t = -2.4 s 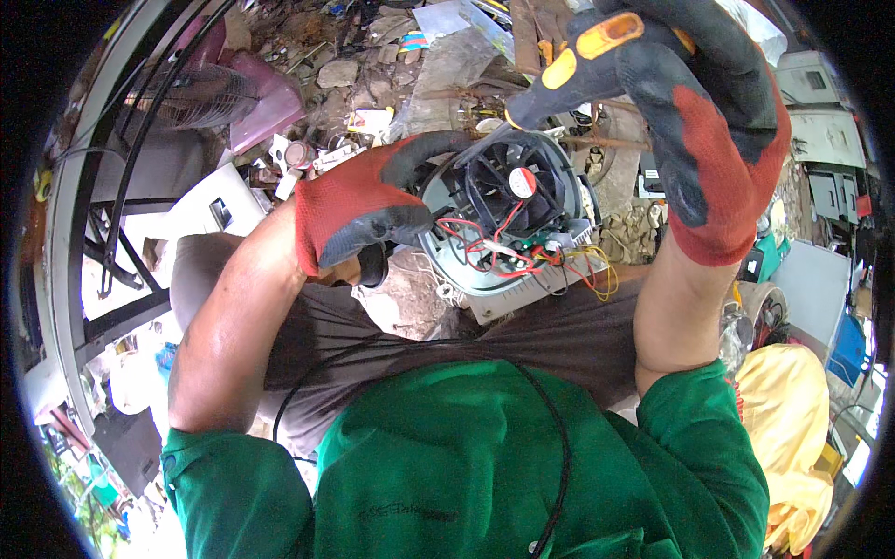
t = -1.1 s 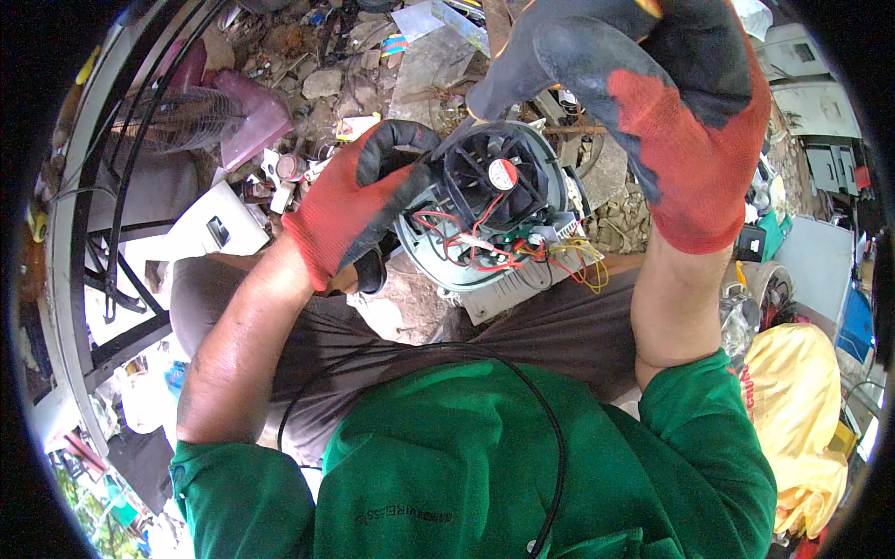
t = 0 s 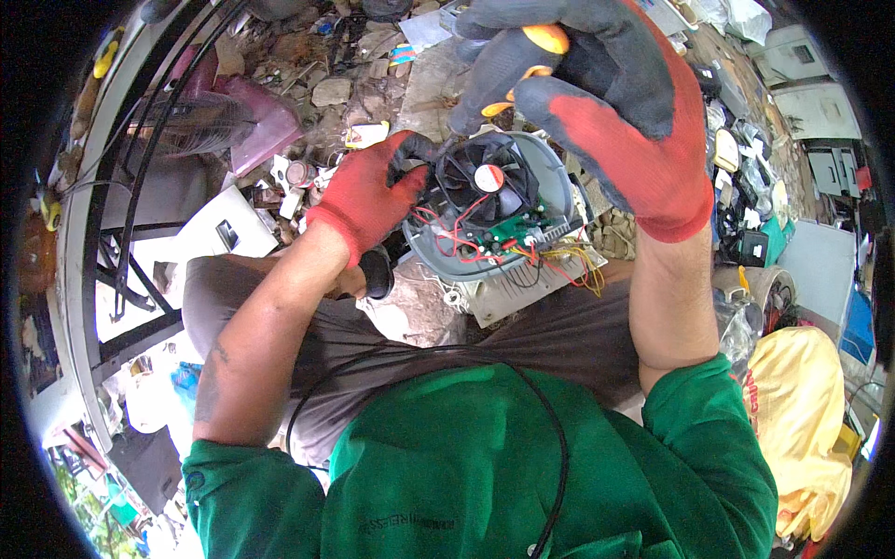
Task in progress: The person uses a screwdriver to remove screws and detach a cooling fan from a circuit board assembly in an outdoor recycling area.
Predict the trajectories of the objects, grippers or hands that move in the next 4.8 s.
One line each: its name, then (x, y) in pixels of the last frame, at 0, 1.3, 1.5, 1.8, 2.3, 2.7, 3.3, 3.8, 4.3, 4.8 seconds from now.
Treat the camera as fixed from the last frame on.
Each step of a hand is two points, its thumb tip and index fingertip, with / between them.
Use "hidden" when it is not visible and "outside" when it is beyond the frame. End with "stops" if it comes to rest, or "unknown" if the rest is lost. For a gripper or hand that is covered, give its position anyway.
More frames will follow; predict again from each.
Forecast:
grey and yellow screwdriver: (496, 81) (668, 55) (618, 55) (592, 75) (524, 145) (494, 147) (468, 144) (417, 197) (433, 187) (422, 181)
black cooling fan: (487, 179) (487, 179) (487, 179) (478, 193) (458, 166) (447, 167) hidden hidden hidden hidden
grey plastic housing with green circuit board: (494, 224) (494, 224) (494, 224) (503, 222) (500, 223) (498, 224) (482, 237) (477, 239) (470, 241) (460, 245)
left hand: (421, 174)/(417, 150) (401, 145)/(396, 104) (457, 220)/(440, 130) (440, 247)/(437, 140) (449, 203)/(458, 136) (456, 199)/(471, 148) (460, 207)/(467, 165) (454, 209)/(464, 166) (456, 206)/(469, 160) (446, 219)/(463, 167)
right hand: (559, 94)/outside (740, 66)/outside (689, 60)/outside (651, 47)/outside (570, 152)/(519, 38) (539, 147)/(461, 75) (462, 189)/(430, 88) (427, 225)/(379, 157) (446, 196)/(388, 130) (425, 223)/(372, 154)

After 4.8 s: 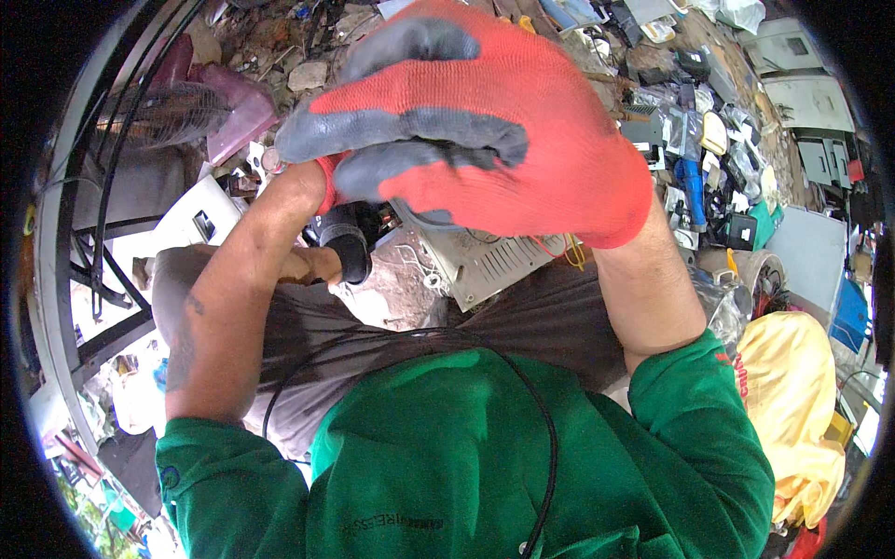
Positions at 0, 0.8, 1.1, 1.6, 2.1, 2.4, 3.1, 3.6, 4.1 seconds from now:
grey and yellow screwdriver: (382, 143) (354, 127) (370, 132) (373, 144) (398, 134) (410, 124) (440, 104) (497, 67) (661, 16)
grey plastic housing with green circuit board: (431, 218) (465, 213) stops
left hand: (419, 194)/(437, 139) (371, 190)/(382, 135) (402, 181)/(415, 116) (390, 210)/(418, 151) (412, 203)/(422, 144) (424, 209)/(444, 147) (410, 190)/(439, 162) (413, 176)/(433, 132) (429, 128)/(421, 106)
right hand: (386, 191)/(324, 114) (393, 155)/(328, 95) (401, 179)/(340, 36) (416, 179)/(347, 30) (439, 168)/(361, 46) (418, 186)/(366, 41) (450, 169)/(351, 19) (483, 112)/outside unknown

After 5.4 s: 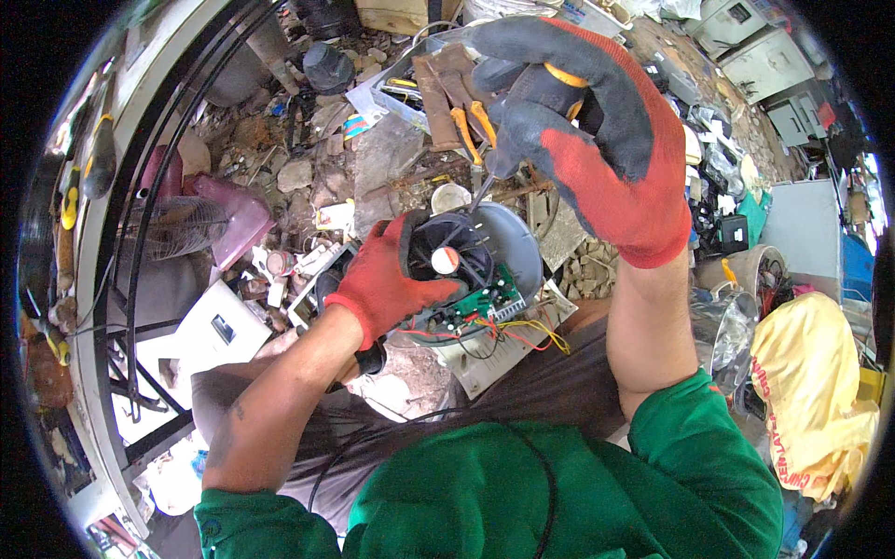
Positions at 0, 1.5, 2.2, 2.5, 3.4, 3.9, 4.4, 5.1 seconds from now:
black cooling fan: (447, 260) (415, 259) (390, 267) (384, 263) (414, 252) stops
grey plastic housing with green circuit board: (478, 282) (442, 303) (423, 306) (422, 306) (440, 299) stops
left hand: (445, 287)/(419, 224) (410, 280)/(400, 227) (388, 275)/(390, 229) (389, 281)/(385, 221) (405, 272)/(402, 218) (392, 266)/(394, 216) (404, 268)/(408, 216) (401, 267)/(404, 212)
right hand: (551, 125)/(515, 36) (462, 162)/(438, 96) (426, 176)/(389, 113) (400, 174)/(354, 102) (442, 147)/(407, 83) (428, 162)/(371, 84) (452, 156)/(417, 101) (474, 137)/(428, 78)

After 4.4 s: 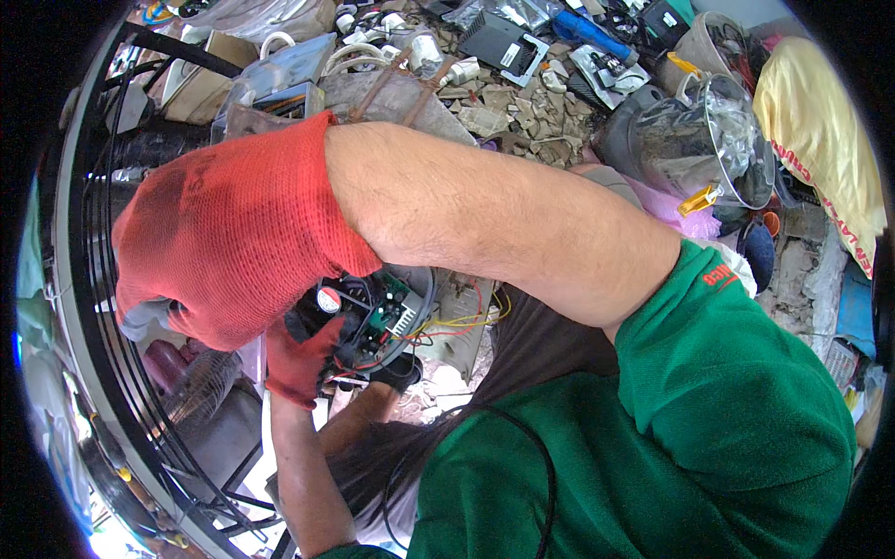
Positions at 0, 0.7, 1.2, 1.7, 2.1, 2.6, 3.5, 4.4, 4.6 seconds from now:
grey and yellow screwdriver: hidden hidden hidden hidden hidden (151, 266) hidden hidden (161, 290)
left hand: (334, 319)/(303, 279) (331, 321)/(298, 279) (329, 319)/(298, 278) (334, 320)/(300, 278) (332, 318)/(304, 276) (329, 313)/(307, 270) (323, 310)/(298, 268) stops
right hand: (180, 339)/(150, 314) (166, 327)/(128, 322) (168, 322)/(129, 305) (177, 352)/(132, 323) (183, 340)/(152, 313) (170, 293)/(143, 271) (186, 290)/(138, 262) (186, 317)/(125, 290) (186, 309)/(129, 286)

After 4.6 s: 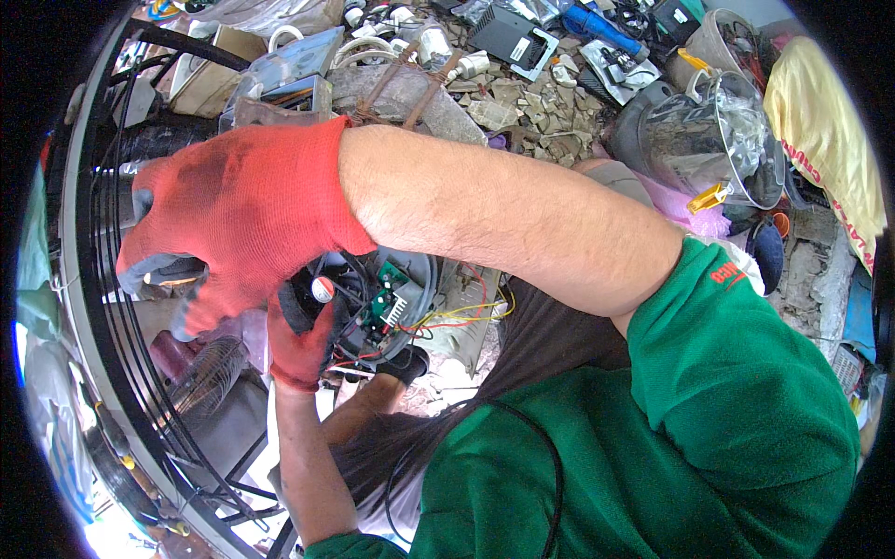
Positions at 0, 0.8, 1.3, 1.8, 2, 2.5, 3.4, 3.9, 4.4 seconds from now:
grey and yellow screwdriver: (168, 279) (138, 217) (154, 216) (168, 264) (156, 213) (196, 115) (281, 237) (301, 284) (308, 303)
black cooling fan: (323, 289) (310, 290) (315, 293) (307, 289) (307, 289) (307, 289) (233, 302) (146, 402) (193, 340)
left hand: (325, 300)/(297, 263) (323, 300)/(289, 256) (317, 287)/(298, 251) (296, 278)/(282, 265) (252, 247)/(236, 237) (313, 263)/(277, 223) (266, 299)/(221, 271) (166, 394)/(153, 329) (211, 335)/(189, 293)
right hand: (192, 298)/(136, 277) (147, 261)/(120, 228) (137, 212)/(92, 188) (129, 227)/(85, 189) unknown

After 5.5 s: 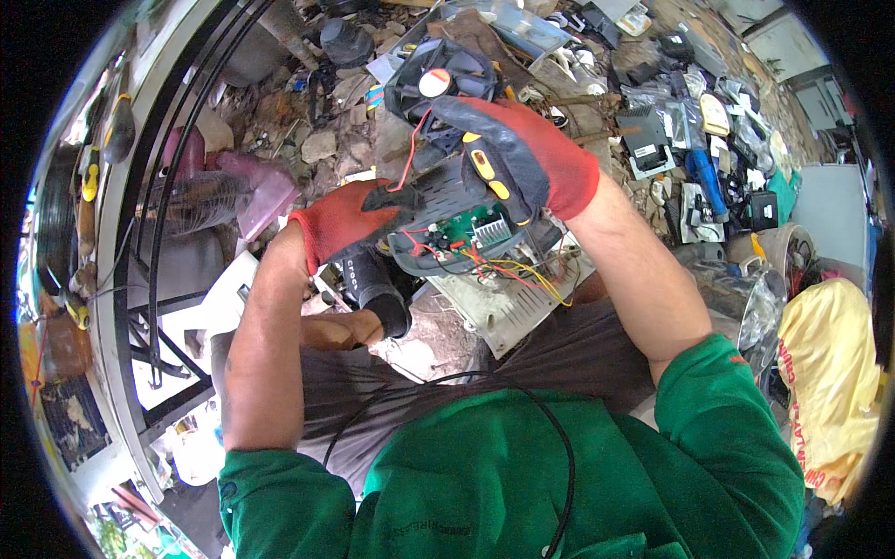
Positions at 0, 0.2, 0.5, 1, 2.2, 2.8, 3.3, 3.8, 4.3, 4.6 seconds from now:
grey and yellow screwdriver: (496, 182) (492, 184) (485, 183) (484, 192) (513, 191) (514, 194) (511, 206) (496, 204) (502, 190) (505, 189)
black cooling fan: (438, 87) (442, 102) (435, 105) (437, 112) (449, 80) (447, 79) (437, 102) (429, 104) (455, 73) (461, 72)
left hand: (402, 222)/(395, 191) (412, 235)/(402, 194) (410, 247)/(404, 199) (409, 244)/(410, 206) (374, 147)/(388, 135) (362, 164)/(375, 97) (413, 179)/(393, 128) (404, 167)/(390, 124) (411, 171)/(403, 123) (419, 172)/(412, 120)
right hand: (456, 109)/(427, 118) (450, 118)/(432, 139) (442, 122)/(426, 140) (436, 134)/(423, 142) (489, 124)/(456, 111) (490, 128)/(452, 112) (470, 154)/(434, 115) (455, 149)/(421, 112) (479, 121)/(455, 101) (486, 120)/(459, 100)

